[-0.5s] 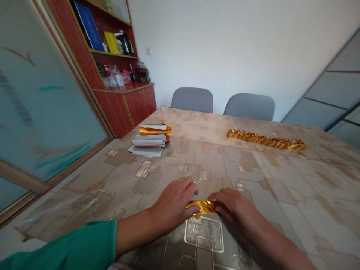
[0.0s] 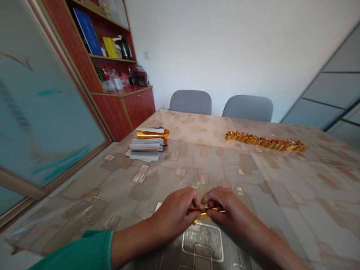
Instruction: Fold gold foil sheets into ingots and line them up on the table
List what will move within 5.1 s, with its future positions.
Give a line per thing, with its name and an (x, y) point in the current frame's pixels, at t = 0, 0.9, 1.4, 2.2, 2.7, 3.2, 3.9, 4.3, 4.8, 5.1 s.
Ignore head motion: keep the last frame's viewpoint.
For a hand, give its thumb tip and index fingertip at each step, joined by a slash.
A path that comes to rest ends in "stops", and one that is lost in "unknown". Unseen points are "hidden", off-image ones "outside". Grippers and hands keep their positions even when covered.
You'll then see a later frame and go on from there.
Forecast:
gold foil sheet: (204, 210) (205, 190) (211, 193) (198, 194) (202, 199) (201, 197) (198, 193) (196, 189) (199, 191) (201, 191)
left hand: (198, 214)/(198, 210) (198, 189)/(195, 198) (201, 194)/(203, 183) (197, 185)/(198, 188) (201, 191)/(195, 179) (200, 190)/(193, 175) (198, 187)/(194, 183) (199, 188)/(196, 185) (204, 198)/(201, 192) (203, 199)/(202, 197)
right hand: (210, 211)/(205, 212) (230, 177)/(229, 183) (216, 196)/(214, 201) (207, 206)/(199, 201) (207, 206)/(201, 204) (209, 206)/(201, 202) (207, 209)/(198, 204) (211, 209)/(203, 207) (205, 199)/(213, 207) (204, 198)/(213, 206)

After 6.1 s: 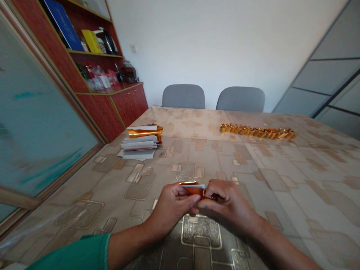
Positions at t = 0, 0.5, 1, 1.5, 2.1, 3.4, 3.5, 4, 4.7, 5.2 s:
gold foil sheet: (196, 191) (195, 186) (193, 186) (190, 181) (192, 185) (192, 185) (192, 185) (194, 185) (199, 198) (200, 191)
left hand: (205, 197)/(205, 195) (201, 192)/(201, 191) (202, 191)/(200, 188) (196, 184)/(192, 181) (197, 187)/(193, 188) (198, 188)/(196, 187) (198, 187)/(196, 187) (197, 186)/(195, 186) (200, 196)/(195, 188) (197, 196)/(200, 199)
right hand: (198, 202)/(209, 208) (203, 190)/(207, 200) (201, 192)/(205, 198) (198, 193)/(206, 199) (202, 191)/(209, 200) (198, 198)/(202, 203) (200, 197)/(204, 203) (205, 185)/(210, 202) (204, 198)/(195, 192) (205, 189)/(204, 194)

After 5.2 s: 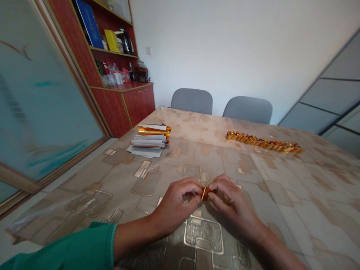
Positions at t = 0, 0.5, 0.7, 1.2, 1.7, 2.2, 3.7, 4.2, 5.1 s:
left hand: (202, 198)/(205, 202) (203, 187)/(198, 188) (203, 187)/(197, 188) (204, 189)/(198, 189) (205, 193)/(203, 191) (205, 192)/(203, 191) (208, 197)/(207, 197) (208, 194)/(205, 193) (203, 188)/(201, 188)
right hand: (210, 193)/(209, 198) (210, 190)/(206, 190) (207, 190)/(210, 198) (212, 202)/(203, 193) (206, 214)/(195, 206) (206, 200)/(204, 204) (201, 199)/(209, 205) (205, 194)/(211, 201) (205, 195)/(210, 203)

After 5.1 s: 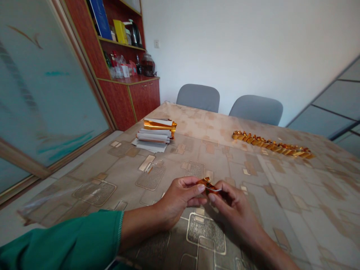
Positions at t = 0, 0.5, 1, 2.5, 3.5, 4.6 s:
gold foil sheet: (208, 187) (209, 189) (209, 188) (210, 186) (211, 183) (216, 201)
left hand: (210, 186)/(207, 187) (212, 189)/(209, 191) (212, 189)/(208, 190) (210, 187)/(207, 188) (209, 183)/(201, 184) (216, 198)/(205, 197)
right hand: (211, 194)/(214, 202) (215, 191)/(219, 206) (211, 197)/(213, 206) (211, 193)/(211, 201) (212, 188)/(213, 193) (220, 194)/(215, 206)

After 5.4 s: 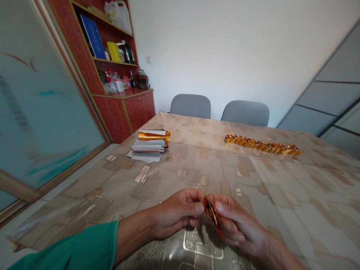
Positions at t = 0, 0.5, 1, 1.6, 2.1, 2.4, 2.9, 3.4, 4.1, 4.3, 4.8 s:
gold foil sheet: (212, 213) (209, 208) (206, 211) (204, 205) (203, 206) (205, 206) (205, 207) (202, 206) (206, 195) (204, 198) (202, 208)
left hand: (207, 208)/(203, 208) (205, 203)/(195, 205) (203, 204)/(200, 198) (207, 205)/(199, 197) (205, 196)/(198, 197) (204, 196)/(200, 196) (207, 202)/(200, 198) (206, 201)/(199, 196) (201, 200)/(203, 182) (198, 198)/(206, 184) (197, 196)/(206, 186)
right hand: (216, 202)/(212, 213) (213, 200)/(210, 209) (212, 203)/(210, 211) (208, 196)/(219, 217) (207, 196)/(221, 217) (209, 194)/(224, 218) (208, 195)/(224, 217) (209, 200)/(213, 210) (212, 207)/(204, 201) (218, 203)/(214, 220) (214, 212)/(210, 218)

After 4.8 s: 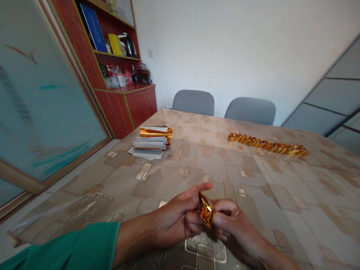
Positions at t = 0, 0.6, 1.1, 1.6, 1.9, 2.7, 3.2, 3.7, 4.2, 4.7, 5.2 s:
left hand: (201, 198)/(209, 186) (201, 194)/(209, 188) (204, 202)/(211, 191) (205, 203)/(209, 191) (207, 208)/(210, 195) (211, 206)/(210, 199) (210, 200)/(210, 197) (206, 199)/(208, 192) (208, 201)/(211, 194) (207, 203)/(209, 193) (210, 209)/(211, 199)
right hand: (218, 215)/(213, 221) (216, 202)/(213, 216) (215, 200)/(217, 224) (215, 201)/(224, 230) (213, 204)/(228, 232) (211, 201)/(207, 211) (211, 200)/(224, 226) (212, 201)/(211, 214) (210, 203)/(209, 210) (215, 203)/(218, 221) (208, 203)/(205, 210)

